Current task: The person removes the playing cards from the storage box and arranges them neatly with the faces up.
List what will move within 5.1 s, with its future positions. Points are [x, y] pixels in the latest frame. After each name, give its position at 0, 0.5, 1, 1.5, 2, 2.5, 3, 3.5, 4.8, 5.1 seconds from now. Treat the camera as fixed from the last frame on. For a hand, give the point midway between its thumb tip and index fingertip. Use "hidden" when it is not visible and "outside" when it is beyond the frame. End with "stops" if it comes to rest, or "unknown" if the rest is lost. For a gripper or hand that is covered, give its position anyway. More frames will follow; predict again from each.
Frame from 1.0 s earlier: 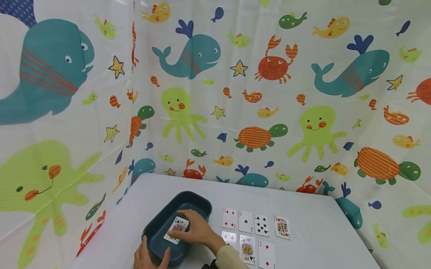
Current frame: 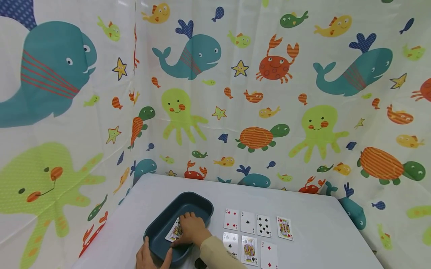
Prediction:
king of clubs playing card: [175, 230] [175, 229] [179, 218] [212, 203] [260, 204] [277, 213] [289, 226] [293, 233] [290, 259] [290, 259]
right hand: [172, 234] [172, 233] [173, 222] [207, 205] [254, 205] [271, 213] [285, 227] [287, 234] [284, 263] [284, 263]

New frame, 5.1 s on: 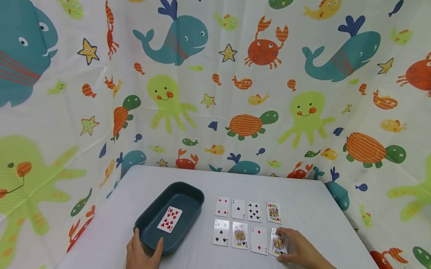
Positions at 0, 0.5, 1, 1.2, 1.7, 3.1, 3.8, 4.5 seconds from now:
right hand: [272, 246] [272, 248] [271, 248] [271, 240] [264, 222] [201, 204] [172, 210] [163, 221]

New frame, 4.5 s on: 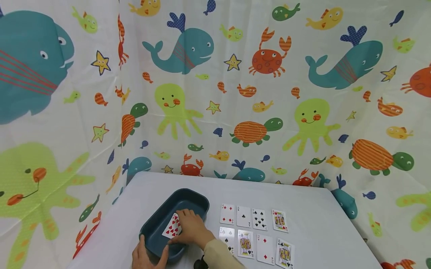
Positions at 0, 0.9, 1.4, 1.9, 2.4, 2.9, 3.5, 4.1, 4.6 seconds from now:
ten of hearts playing card: [172, 226] [171, 227] [171, 226] [170, 221] [175, 212] [191, 209] [214, 229] [224, 257] [227, 265]
right hand: [168, 229] [170, 232] [169, 230] [167, 226] [171, 218] [187, 214] [209, 233] [221, 259] [224, 268]

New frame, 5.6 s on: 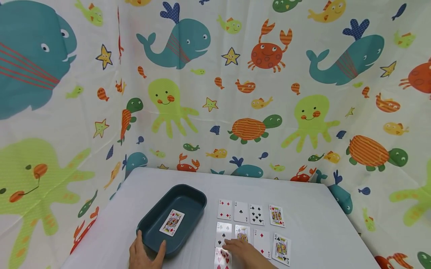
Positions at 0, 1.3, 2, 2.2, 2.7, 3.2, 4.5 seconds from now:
ten of hearts playing card: [222, 259] outside stops
right hand: [220, 261] [213, 210] [193, 200] [187, 199] [171, 204] [164, 226] [168, 235]

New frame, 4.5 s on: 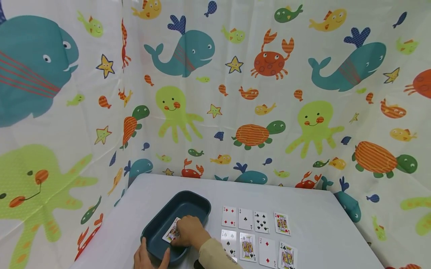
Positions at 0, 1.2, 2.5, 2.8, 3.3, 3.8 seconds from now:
jack of diamonds playing card: [172, 232] [187, 211] [233, 235] [240, 249] outside outside
right hand: [172, 239] [183, 214] [231, 237] [238, 253] outside outside

